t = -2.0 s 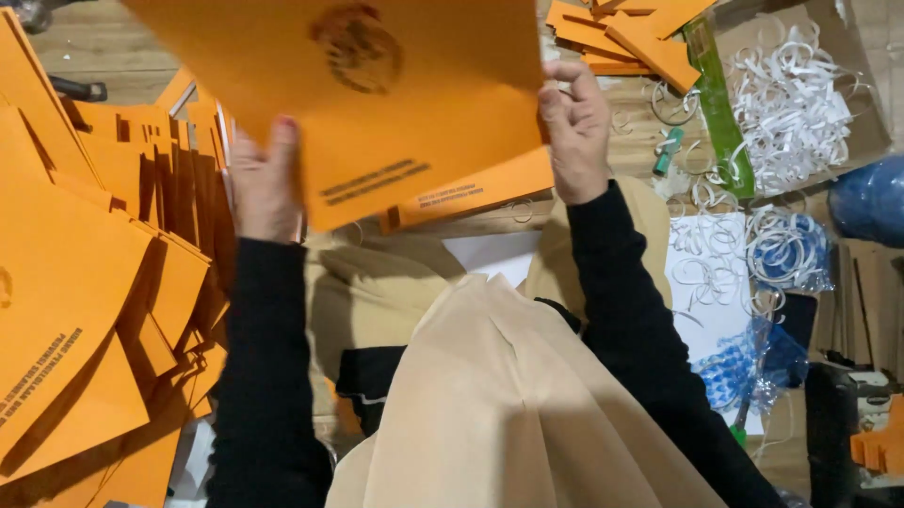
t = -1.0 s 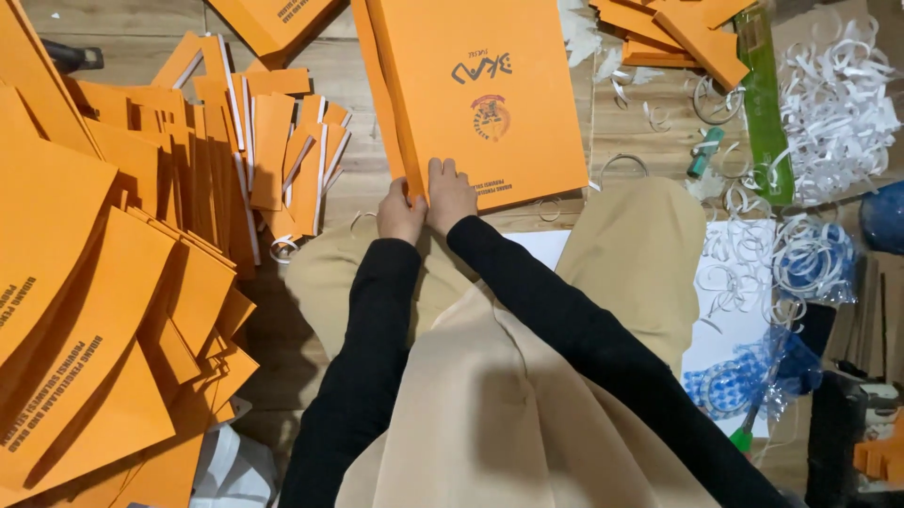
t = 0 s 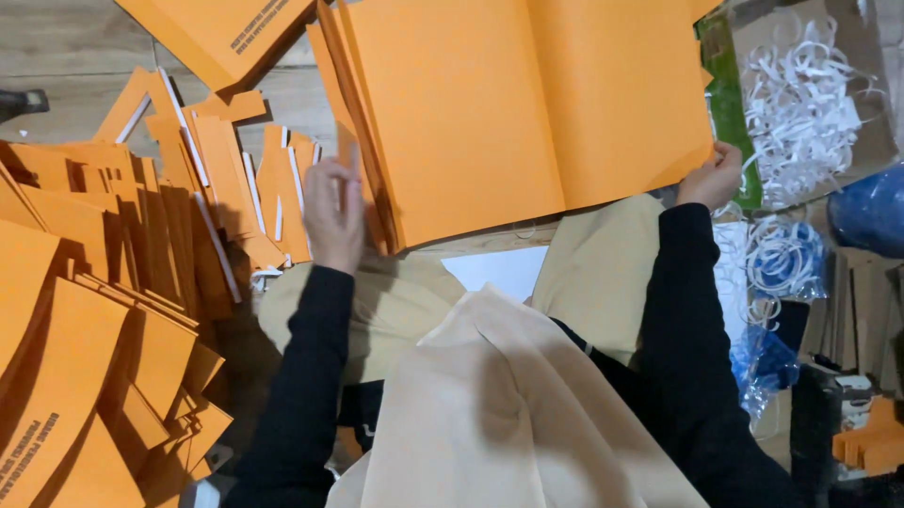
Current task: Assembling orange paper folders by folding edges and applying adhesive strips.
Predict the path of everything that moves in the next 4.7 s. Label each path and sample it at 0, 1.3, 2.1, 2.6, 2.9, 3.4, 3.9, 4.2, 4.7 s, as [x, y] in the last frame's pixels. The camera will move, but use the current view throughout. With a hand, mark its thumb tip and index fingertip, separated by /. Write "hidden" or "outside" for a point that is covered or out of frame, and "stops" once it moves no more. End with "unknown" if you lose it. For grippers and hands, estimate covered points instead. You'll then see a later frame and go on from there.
orange adhesive paper strip: [346, 167] [481, 247] [454, 244] [398, 209] [517, 242] [697, 202] [609, 191] [503, 200] [459, 219]
left hand: [346, 180]/[347, 179] [420, 251]/[422, 258] [424, 257]/[423, 254] [352, 261]/[352, 259] [475, 276]/[480, 271] [502, 227]/[498, 192] [499, 214]/[487, 185] [443, 223]/[443, 204] [399, 230]/[395, 224]
right hand: [710, 164]/[717, 144] [428, 286]/[428, 281] [435, 284]/[439, 277] [787, 233]/[821, 206] [539, 262]/[508, 231] [697, 204]/[692, 207] [614, 197]/[619, 194] [515, 203]/[519, 190] [470, 217]/[474, 205]

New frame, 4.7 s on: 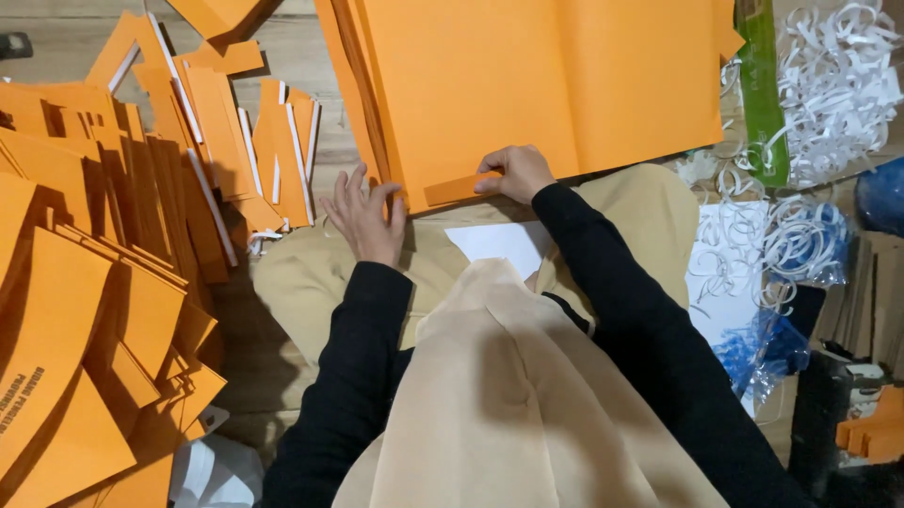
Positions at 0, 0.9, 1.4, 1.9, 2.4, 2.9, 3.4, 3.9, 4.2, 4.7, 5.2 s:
orange printed paper folder: [562, 71] [562, 71] [562, 71] [562, 71] [562, 71] [562, 71] [562, 71] [562, 71] [562, 71] [562, 71] [570, 47]
orange adhesive paper strip: [463, 188] [462, 184] [457, 186] [455, 186] [479, 176] [479, 180] [474, 177] [485, 176] [485, 176] [485, 176] [492, 166]
small white paper curl: [533, 200] [533, 200] [533, 200] [533, 200] [533, 200] [533, 200] [533, 200] [536, 193] [538, 189] [541, 184] [553, 192]
left hand: [400, 197]/[396, 190] [422, 205]/[425, 198] [433, 239]/[456, 200] [440, 234]/[459, 199] [444, 227]/[464, 196] [441, 223]/[463, 194] [448, 216]/[475, 186] [454, 212]/[465, 185] [441, 215]/[443, 191] [434, 221]/[433, 196] [449, 226]/[437, 183]
right hand: [475, 186]/[480, 173] [475, 184]/[481, 174] [474, 184]/[482, 177] [476, 184]/[485, 179] [525, 172]/[538, 168] [522, 169]/[533, 164] [520, 171]/[534, 162] [497, 223]/[495, 192] [526, 208]/[530, 179] [548, 186]/[557, 180] [645, 113]/[657, 116]

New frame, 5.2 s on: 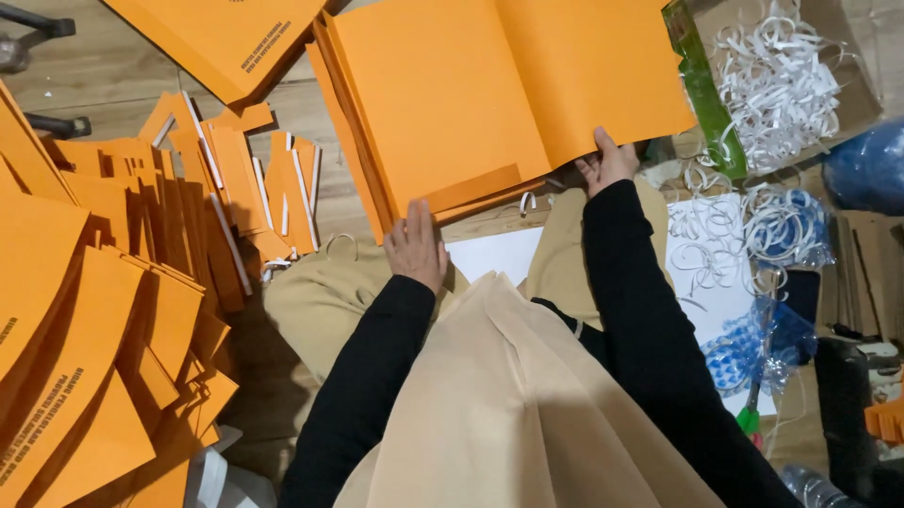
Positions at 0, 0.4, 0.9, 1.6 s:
orange printed paper folder: [516, 78] [525, 86] [533, 96] [513, 93]
orange adhesive paper strip: [470, 188] [481, 197] [499, 201] [503, 195]
left hand: [437, 244]/[421, 205] [415, 200]/[389, 175] [421, 198]/[429, 179] [442, 166]/[390, 112]
right hand: [597, 127]/[610, 130] [619, 144]/[616, 154] [598, 147]/[609, 144] [591, 140]/[590, 140]

